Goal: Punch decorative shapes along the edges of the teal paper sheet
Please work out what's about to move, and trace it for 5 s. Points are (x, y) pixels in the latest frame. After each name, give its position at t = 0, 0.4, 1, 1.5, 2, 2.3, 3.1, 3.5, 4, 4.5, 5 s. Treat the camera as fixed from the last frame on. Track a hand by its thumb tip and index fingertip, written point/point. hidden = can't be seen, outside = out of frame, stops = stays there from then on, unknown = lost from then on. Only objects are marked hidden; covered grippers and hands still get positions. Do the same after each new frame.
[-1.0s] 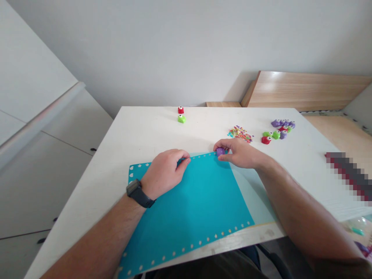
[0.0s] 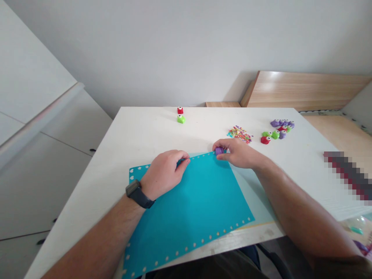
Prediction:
purple craft punch: (219, 151) (219, 152) (222, 149) (223, 149) (223, 149) (223, 150) (223, 148) (223, 149) (223, 146) (229, 133) (230, 133)
right hand: (218, 157)/(215, 153) (219, 158)/(213, 152) (223, 157)/(217, 151) (223, 156)/(218, 150) (223, 156)/(218, 151) (223, 156)/(218, 152) (222, 155)/(218, 152) (222, 155)/(218, 152) (222, 152)/(218, 147) (230, 127)/(226, 134) (233, 123)/(226, 136)

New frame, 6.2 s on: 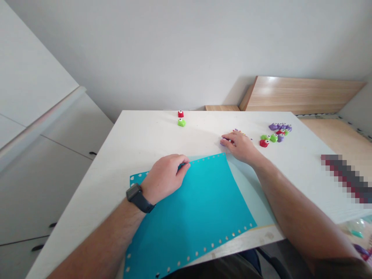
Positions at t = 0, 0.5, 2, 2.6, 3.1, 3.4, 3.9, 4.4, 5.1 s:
purple craft punch: (224, 141) (224, 141) (225, 139) (224, 139) (225, 139) (226, 137) (227, 137) (229, 136) (235, 131)
right hand: (223, 141)/(221, 139) (225, 138)/(221, 139) (226, 134)/(224, 142) (222, 141)/(221, 137) (225, 137)/(224, 136) (228, 131)/(226, 139) (230, 128)/(227, 138) (232, 126)/(229, 135) (234, 127)/(235, 126)

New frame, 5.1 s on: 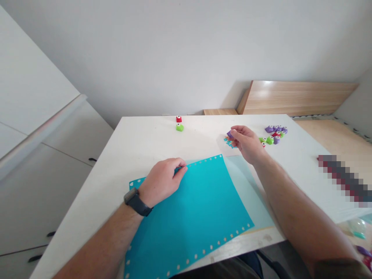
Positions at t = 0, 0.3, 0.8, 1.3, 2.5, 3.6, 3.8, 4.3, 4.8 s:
teal paper sheet: (187, 212) (187, 211) (191, 210) (191, 211) (189, 207) (187, 215) (187, 211) (198, 206) (204, 203)
purple craft punch: (231, 135) (229, 137) (226, 137) (225, 141) (254, 137) stops
green craft punch: (180, 127) (180, 127) (180, 127) (180, 127) (180, 127) (178, 127) (182, 123) (216, 138) (224, 143)
right hand: (230, 131)/(232, 129) (226, 138)/(226, 132) (222, 139)/(223, 133) (220, 143)/(220, 141) (254, 137)/(255, 134) (176, 128)/(179, 125) (181, 125)/(183, 121) (216, 139)/(215, 134) (221, 144)/(219, 140)

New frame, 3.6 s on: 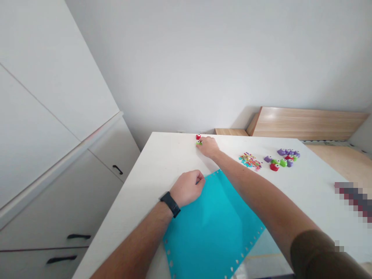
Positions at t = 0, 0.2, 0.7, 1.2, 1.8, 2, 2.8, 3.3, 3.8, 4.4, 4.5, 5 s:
teal paper sheet: (210, 225) (211, 221) (221, 217) (228, 214) (239, 236) stops
green craft punch: (200, 143) (205, 140) (239, 155) (247, 161) (235, 170) (235, 170) (234, 168) (234, 168) (235, 168) (234, 170) (233, 170) (231, 173)
left hand: (205, 179)/(204, 183) (204, 178)/(204, 181) (209, 178)/(208, 182) (216, 179)/(214, 183) (223, 180)/(219, 188) (224, 181)/(221, 190) stops
right hand: (197, 144)/(200, 142) (203, 142)/(204, 139) (237, 156)/(235, 152) (241, 161)/(238, 157) (231, 176)/(226, 165) (230, 174)/(226, 166) (232, 172)/(226, 164) (233, 172)/(226, 165) (234, 172)/(227, 164) (233, 174)/(226, 165) (232, 175)/(225, 166) (229, 180)/(223, 169)

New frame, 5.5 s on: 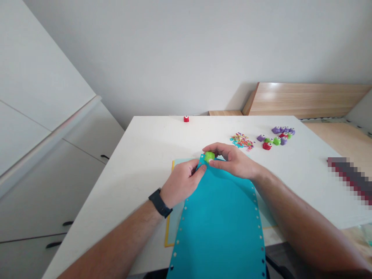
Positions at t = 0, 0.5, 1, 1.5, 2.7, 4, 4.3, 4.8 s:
right hand: (211, 163)/(204, 152) (210, 163)/(203, 152) (210, 163)/(202, 151) (209, 164)/(202, 151) (209, 165)/(204, 159) (209, 168)/(199, 163) stops

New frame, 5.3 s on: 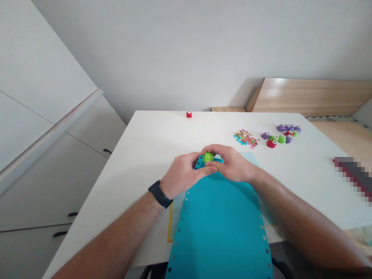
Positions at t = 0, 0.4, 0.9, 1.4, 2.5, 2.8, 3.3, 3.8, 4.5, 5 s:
green craft punch: (208, 157) (210, 156) (213, 154) (213, 154) (212, 157) (212, 157) (209, 161) (208, 161) (210, 159) (217, 152)
left hand: (216, 169)/(207, 165) (210, 165)/(210, 161) (208, 164)/(210, 160) (208, 163)/(209, 163) (207, 163)/(207, 163) (212, 167)/(209, 157) (215, 170)/(207, 161) (214, 169)/(208, 164) (209, 168)/(209, 158) (202, 164)/(203, 154)
right hand: (211, 165)/(202, 157) (211, 164)/(203, 155) (214, 160)/(207, 150) (214, 162)/(207, 152) (213, 163)/(206, 157) (213, 163)/(206, 156) (213, 167)/(203, 160) (212, 167)/(202, 161) (212, 165)/(204, 156) (217, 158)/(211, 148)

